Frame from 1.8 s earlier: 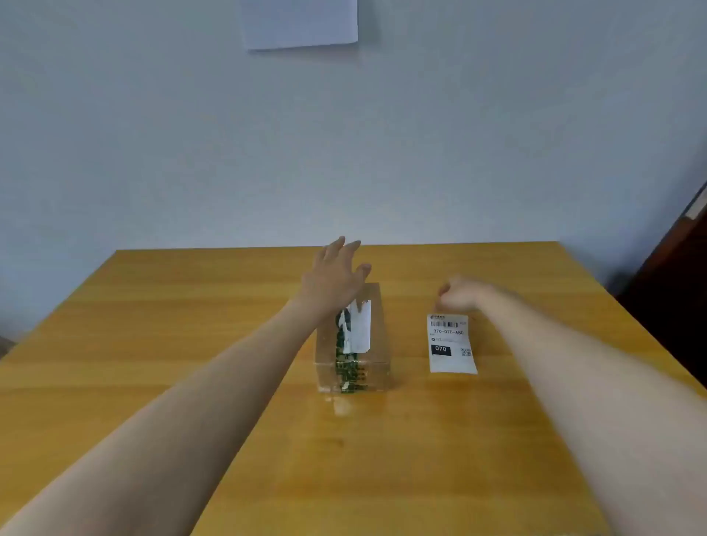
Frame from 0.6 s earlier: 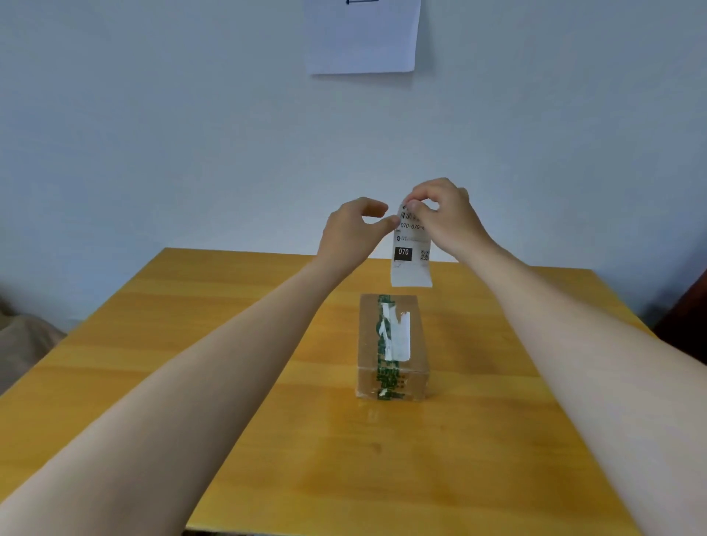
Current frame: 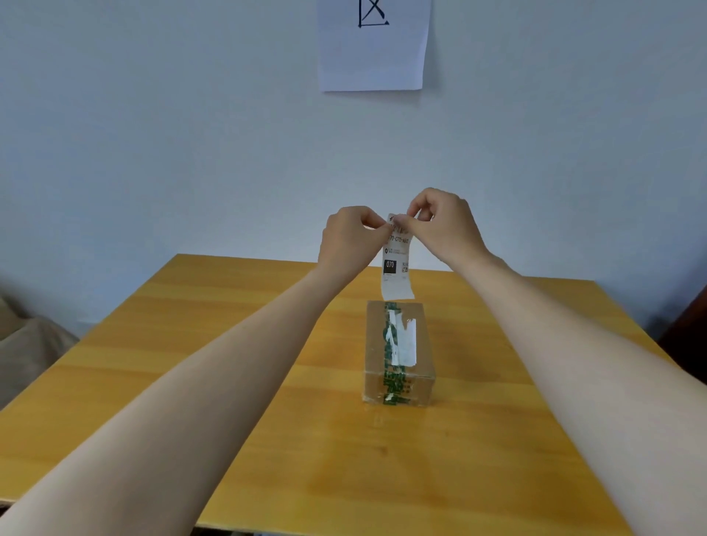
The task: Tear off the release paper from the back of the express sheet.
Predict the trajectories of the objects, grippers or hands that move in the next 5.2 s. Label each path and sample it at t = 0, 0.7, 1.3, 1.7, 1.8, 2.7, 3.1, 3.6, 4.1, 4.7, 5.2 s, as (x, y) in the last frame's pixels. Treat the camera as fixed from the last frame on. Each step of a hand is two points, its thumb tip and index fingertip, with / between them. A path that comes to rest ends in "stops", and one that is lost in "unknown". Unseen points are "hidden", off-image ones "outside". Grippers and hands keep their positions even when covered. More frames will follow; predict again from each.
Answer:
printed white shipping label: (397, 259) (401, 264) (402, 266) (399, 267) (397, 266) (399, 267) (402, 268) (409, 270) (399, 258) (412, 257) (401, 234)
left hand: (387, 220)/(386, 232) (398, 222)/(395, 231) (398, 227)/(395, 233) (401, 228)/(395, 230) (401, 228)/(395, 230) (397, 226)/(399, 223) (398, 216)/(402, 233) (394, 223)/(401, 236) (378, 222)/(385, 233) (389, 223)/(392, 235) (377, 215)/(387, 220)
right hand: (397, 216)/(410, 218) (402, 214)/(400, 227) (406, 219)/(401, 227) (405, 222)/(401, 229) (405, 222)/(401, 231) (398, 222)/(397, 229) (407, 225)/(402, 235) (405, 228)/(402, 235) (406, 226)/(399, 231) (399, 226)/(394, 232) (413, 218)/(404, 222)

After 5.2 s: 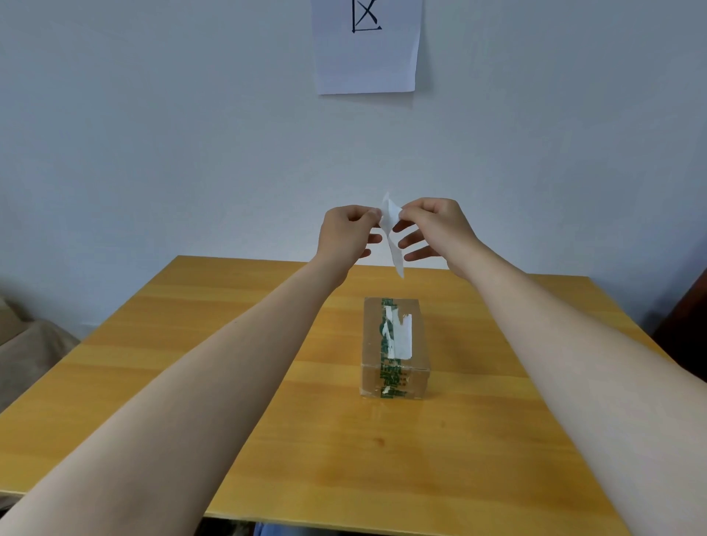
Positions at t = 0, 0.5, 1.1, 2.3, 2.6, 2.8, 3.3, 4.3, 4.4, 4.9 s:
printed white shipping label: (394, 230) (398, 227) (405, 225) (411, 219) (414, 217) (417, 215) (422, 216) (430, 220) (430, 220) (449, 221)
blank white release paper: (384, 217) (386, 221) (390, 223) (384, 220) (384, 219) (384, 218) (383, 220) (375, 223) (375, 223) (354, 230)
left hand: (371, 212)/(381, 217) (370, 213)/(379, 217) (370, 215)/(379, 218) (355, 214)/(362, 219) (351, 215)/(359, 219) (350, 215)/(357, 218) (347, 217)/(354, 220) (334, 221)/(339, 224) (333, 221)/(338, 224) (317, 229)/(323, 231)
right hand: (406, 215)/(397, 219) (413, 215)/(404, 218) (423, 217)/(415, 220) (437, 215)/(430, 217) (444, 210)/(434, 211) (445, 208)/(436, 208) (453, 212)/(444, 212) (473, 220)/(466, 219) (475, 221)/(467, 220) (484, 226)/(477, 227)

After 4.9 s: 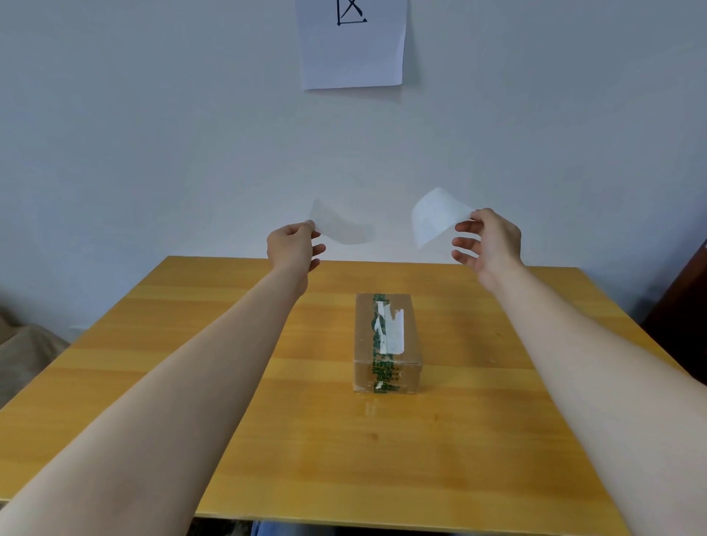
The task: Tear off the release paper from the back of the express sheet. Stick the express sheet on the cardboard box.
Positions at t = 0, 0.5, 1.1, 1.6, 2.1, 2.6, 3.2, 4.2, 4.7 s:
printed white shipping label: (439, 214) (446, 222) (407, 272) (398, 274) (389, 289) (388, 301) (385, 304) (391, 292) (391, 304)
blank white release paper: (339, 225) (302, 300) stops
left hand: (306, 225)/(313, 227) (307, 240)/(301, 238) (400, 253)/(395, 247) (376, 245)/(380, 253) (372, 274)/(369, 281) (371, 297)/(366, 306) (369, 302)/(356, 312) (377, 285)/(375, 291) (377, 300)/(364, 307)
right hand: (473, 219)/(466, 220) (462, 228)/(455, 228) (398, 242)/(394, 248) (401, 258)/(404, 260) (401, 285)/(410, 291) (399, 298)/(406, 305) (396, 301)/(406, 310) (404, 289)/(408, 291) (404, 302)/(413, 309)

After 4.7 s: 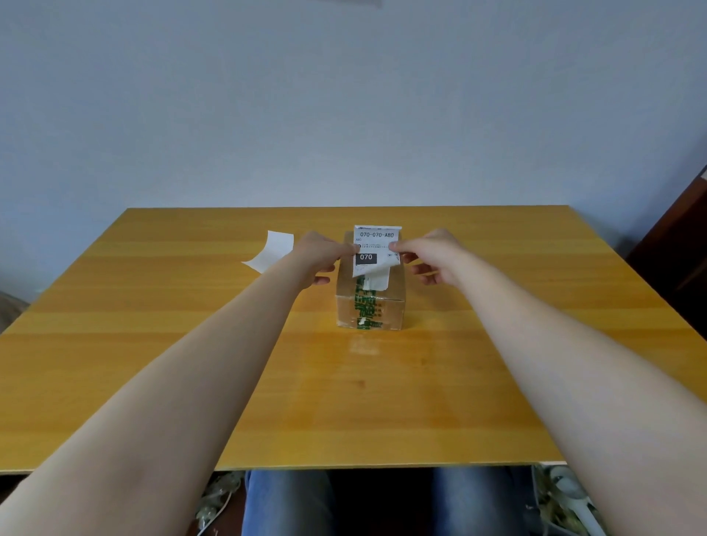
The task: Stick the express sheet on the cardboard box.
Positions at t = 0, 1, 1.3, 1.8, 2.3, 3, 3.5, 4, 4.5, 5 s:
left hand: (360, 246)/(347, 254) (358, 258)/(350, 264) (359, 256)/(353, 264) (359, 260)/(352, 269) (363, 257)/(348, 266) (366, 255)/(345, 263) (364, 254)/(343, 262) (363, 255)/(346, 264) stops
right hand: (389, 247)/(399, 254) (386, 256)/(394, 260) (385, 257)/(393, 262) (383, 261)/(394, 262) (380, 260)/(393, 262) (381, 260)/(396, 261) (381, 262)/(394, 262) (381, 262)/(392, 263) (380, 264)/(391, 265) (378, 266)/(392, 269)

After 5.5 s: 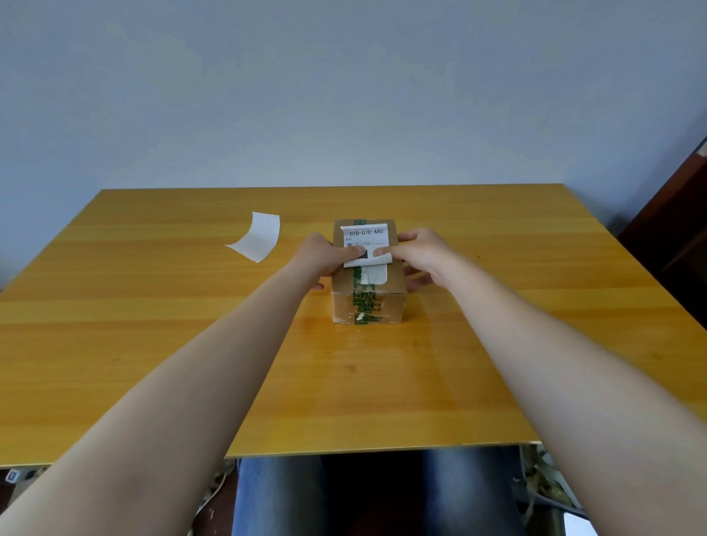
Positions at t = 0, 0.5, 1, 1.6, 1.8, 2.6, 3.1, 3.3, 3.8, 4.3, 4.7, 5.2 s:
printed white shipping label: (367, 244) (368, 247) (367, 244) (367, 244) (367, 244) (368, 247) (364, 248) (363, 246) (358, 257) (360, 258) (360, 261) (361, 264)
taped cardboard box: (368, 272) (368, 272) (368, 271) (369, 273) (370, 272) (370, 274) (368, 274) (367, 273) (366, 283) (368, 285) stops
left hand: (365, 247)/(342, 258) (368, 250)/(346, 256) (369, 244)/(343, 225) (367, 233)/(337, 215) (366, 231)/(337, 218) (365, 217)/(346, 224) (358, 210)/(341, 221) (363, 229)/(337, 224) (360, 257)/(329, 233) (360, 251)/(335, 237) (356, 242)/(337, 238) (361, 229)/(346, 245)
right hand: (375, 253)/(385, 245) (372, 252)/(386, 248) (368, 243)/(384, 225) (367, 237)/(389, 217) (367, 231)/(388, 219) (368, 216)/(383, 226) (368, 214)/(379, 222) (363, 234)/(379, 223) (356, 260)/(368, 229) (358, 254)/(373, 228) (359, 244)/(373, 231) (362, 227)/(375, 233)

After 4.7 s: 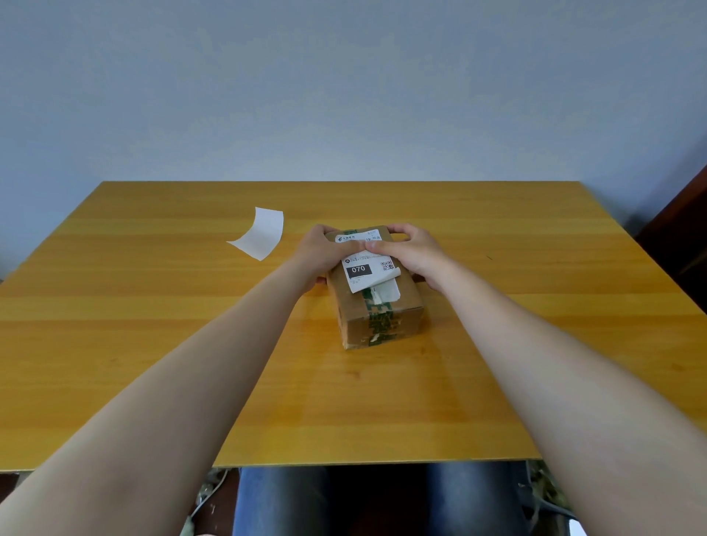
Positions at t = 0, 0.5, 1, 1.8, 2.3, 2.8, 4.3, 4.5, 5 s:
left hand: (363, 241)/(343, 237) (368, 228)/(352, 245) (367, 224)/(348, 233) (377, 259)/(338, 229) (373, 249)/(341, 234) (370, 236)/(343, 236) (376, 261)/(344, 232) (373, 257)/(344, 236) (367, 243)/(343, 239)
right hand: (366, 243)/(380, 230) (369, 226)/(382, 232) (371, 220)/(379, 234) (363, 263)/(380, 230) (365, 253)/(382, 232) (367, 234)/(384, 232) (365, 261)/(382, 240) (363, 266)/(383, 241) (361, 251)/(385, 243)

